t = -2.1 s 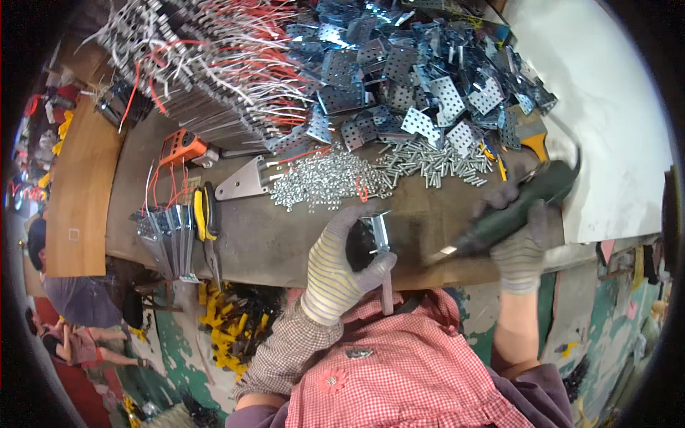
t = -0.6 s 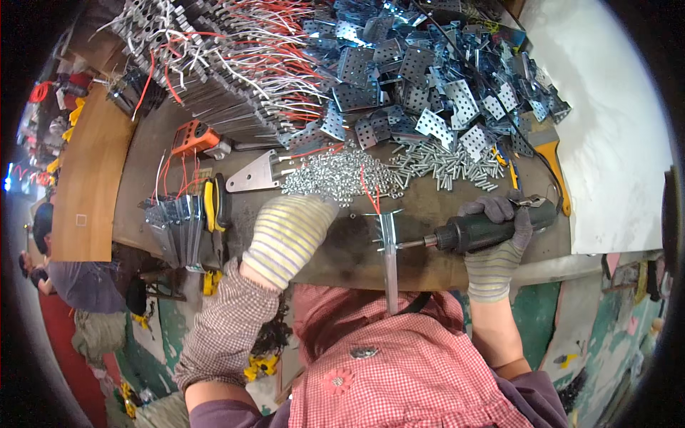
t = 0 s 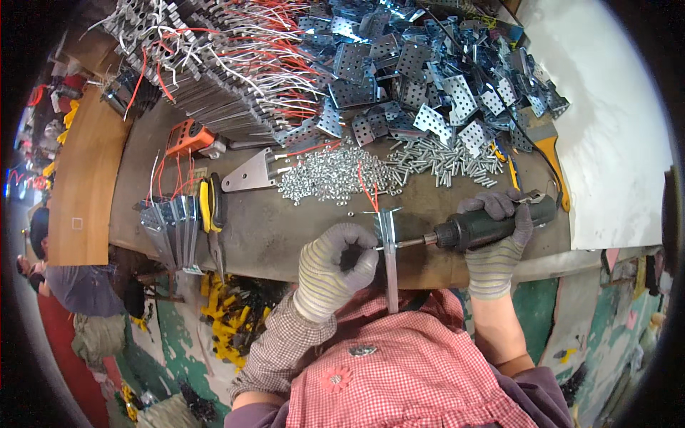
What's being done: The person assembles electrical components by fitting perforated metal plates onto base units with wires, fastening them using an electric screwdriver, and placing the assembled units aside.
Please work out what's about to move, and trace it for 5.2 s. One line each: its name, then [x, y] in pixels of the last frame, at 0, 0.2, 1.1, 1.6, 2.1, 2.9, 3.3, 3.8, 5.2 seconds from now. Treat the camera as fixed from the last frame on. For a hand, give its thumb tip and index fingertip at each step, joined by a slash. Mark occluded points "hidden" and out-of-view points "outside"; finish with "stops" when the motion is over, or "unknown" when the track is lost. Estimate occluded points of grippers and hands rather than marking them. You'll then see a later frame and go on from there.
wired metal unit with perforated plates: [390, 251] [390, 251] [390, 251] [380, 260] [387, 245] [393, 235] stops
left hand: [370, 253]/[363, 242] [372, 253]/[364, 243] [382, 245]/[377, 245] [351, 197]/[358, 202] [382, 291]/[376, 242] [374, 260]/[367, 221] [347, 216]/[347, 208] [369, 251]/[368, 242] [389, 238]/[384, 239]
right hand: [527, 211]/[521, 197] [528, 210]/[521, 197] [524, 209]/[514, 197] [539, 210]/[512, 181] [540, 215]/[526, 198] [543, 212]/[529, 196] [543, 214]/[529, 197] [541, 214]/[528, 197] [533, 200]/[517, 194]

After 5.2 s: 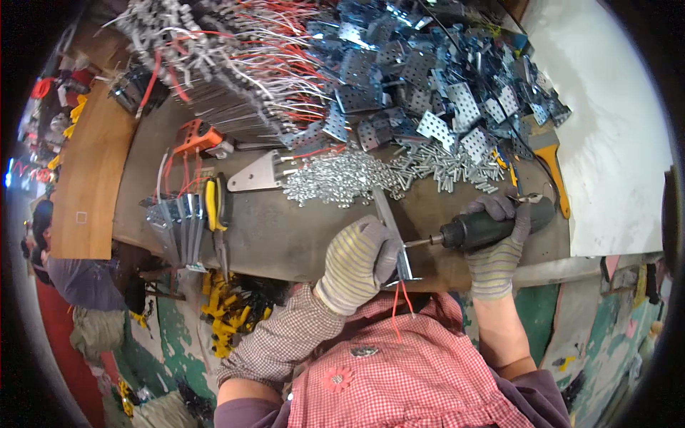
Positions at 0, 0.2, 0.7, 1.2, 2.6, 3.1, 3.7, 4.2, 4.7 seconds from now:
dark green electric screwdriver: [490, 226] [494, 228] [546, 236] [538, 174] [545, 196] stops
wired metal unit with perforated plates: [394, 238] [404, 245] [148, 242] [149, 227] stops
triangular metal base with red wires: [256, 173] [256, 173] [256, 173] [256, 173] [394, 301] [365, 269] [361, 271] [365, 270] [377, 268]
perforated metal plate: [436, 128] [436, 128] [436, 128] [436, 128] [379, 271] [352, 232] [355, 235] [361, 234] [372, 229]
small silver screw: hidden hidden hidden hidden hidden hidden hidden [399, 247] [414, 241]
left hand: [395, 241]/[389, 241] [386, 230]/[395, 215] [163, 236]/[140, 229] [214, 213]/[194, 198] [389, 290]/[400, 269] [329, 251]/[368, 243] [343, 252]/[365, 245] [353, 250]/[368, 247] [361, 255]/[379, 244]
right hand: [536, 209]/[520, 203] [545, 213]/[521, 214] [557, 215]/[565, 179] [543, 199]/[561, 168] [391, 278]/[374, 246] [452, 182]/[447, 170] [454, 196]/[452, 185] [409, 254]/[409, 240] [414, 251]/[423, 208]

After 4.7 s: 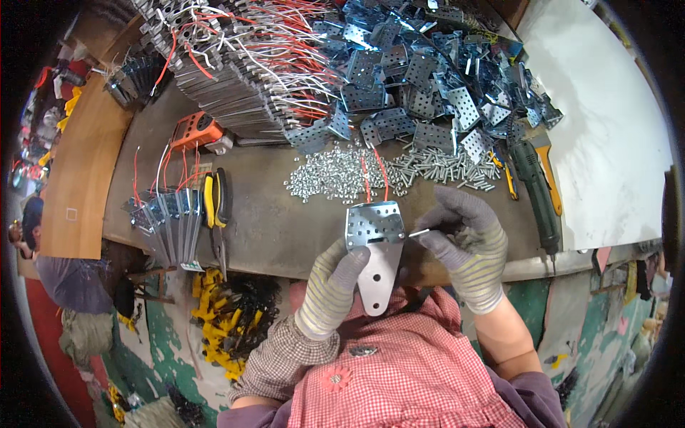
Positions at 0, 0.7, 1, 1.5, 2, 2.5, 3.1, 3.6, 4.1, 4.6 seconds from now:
dark green electric screwdriver: [536, 193] [536, 193] [536, 193] [536, 193] [536, 193] [536, 193] [536, 193] [544, 189] [483, 226] [480, 225]
triangular metal base with red wires: [377, 264] [393, 226] [428, 213] [430, 217] [406, 246] [389, 263] [385, 253] [382, 259] [379, 264] [383, 255]
perforated metal plate: [375, 224] [388, 194] [423, 175] [424, 181] [398, 204] [393, 216] [387, 230] stops
perforated metal plate: [309, 136] [309, 136] [309, 136] [303, 129] [380, 218] [380, 234] stops
left hand: [366, 249]/[382, 238] [395, 245]/[393, 203] [284, 141]/[281, 123] [285, 140]/[286, 128] [382, 244]/[391, 222] [378, 220]/[378, 201] [397, 252]/[384, 209] [396, 254]/[379, 210] [393, 257]/[373, 211] [399, 254]/[375, 208]
right hand: [419, 243]/[428, 200] [393, 267]/[397, 211] [434, 240]/[434, 181] [442, 238]/[431, 182] [421, 273]/[394, 213] [416, 289]/[379, 216] [384, 297]/[402, 225] [531, 209]/[549, 176] [523, 211]/[511, 199] [522, 212]/[511, 196]

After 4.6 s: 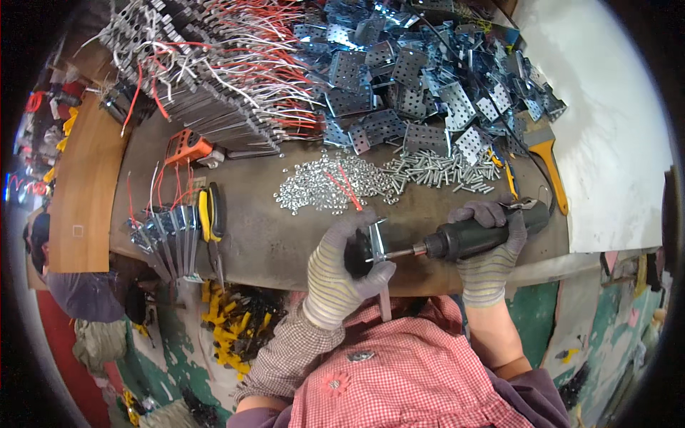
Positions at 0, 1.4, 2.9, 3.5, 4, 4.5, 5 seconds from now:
dark green electric screwdriver: [478, 233] [478, 235] [474, 251] [495, 240] [498, 239] [497, 240] [491, 239]
triangular metal base with red wires: [380, 262] [379, 264] [364, 293] [390, 248] [390, 245] [383, 244] [388, 248]
perforated metal plate: [379, 240] [379, 238] [372, 273] [395, 270] stops
perforated metal plate: [372, 242] [371, 239] [363, 272] [387, 269] [389, 269] [377, 272] [385, 274]
left hand: [391, 266]/[365, 219] [363, 263]/[357, 254] [348, 234]/[359, 234] [379, 295]/[380, 244] [351, 228]/[362, 207] [358, 227]/[362, 213] [375, 258]/[371, 251]
right hand: [524, 219]/[513, 201] [523, 217]/[511, 205] [536, 234]/[508, 204] [540, 225]/[529, 207] [541, 225]/[531, 207] [539, 226]/[529, 208] [538, 224]/[525, 207]

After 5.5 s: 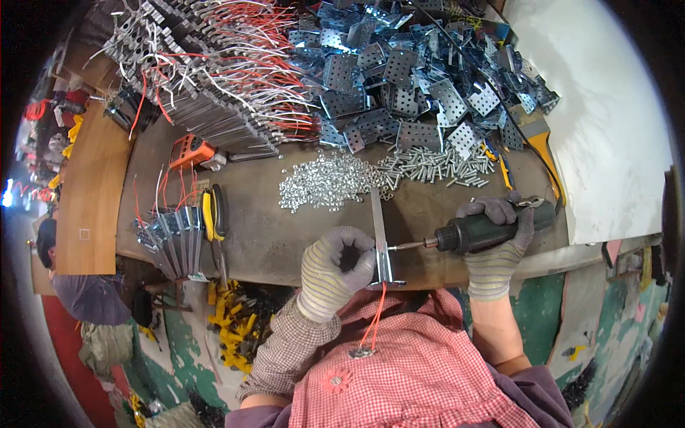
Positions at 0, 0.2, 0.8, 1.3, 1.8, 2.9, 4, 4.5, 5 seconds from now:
triangular metal base with red wires: [381, 241] [381, 241] [381, 241] [380, 243] [382, 243] [398, 236] hidden hidden [210, 309]
perforated metal plate: [380, 267] [380, 268] [382, 268] [382, 270] [384, 269] [409, 263] hidden hidden [191, 308]
left hand: [370, 253]/[365, 244] [370, 253]/[366, 244] [370, 256]/[364, 244] [369, 258]/[361, 250] [370, 257]/[361, 250] [398, 250]/[388, 238] [384, 293]/[377, 269] [351, 293]/[356, 291] [205, 324]/[212, 276]
right hand: [533, 213]/[521, 199] [531, 213]/[519, 201] [529, 211]/[517, 194] [530, 213]/[517, 195] [529, 213]/[516, 202] [523, 203]/[515, 213] [547, 194]/[526, 152] [548, 217]/[544, 164] [499, 252]/[538, 201]

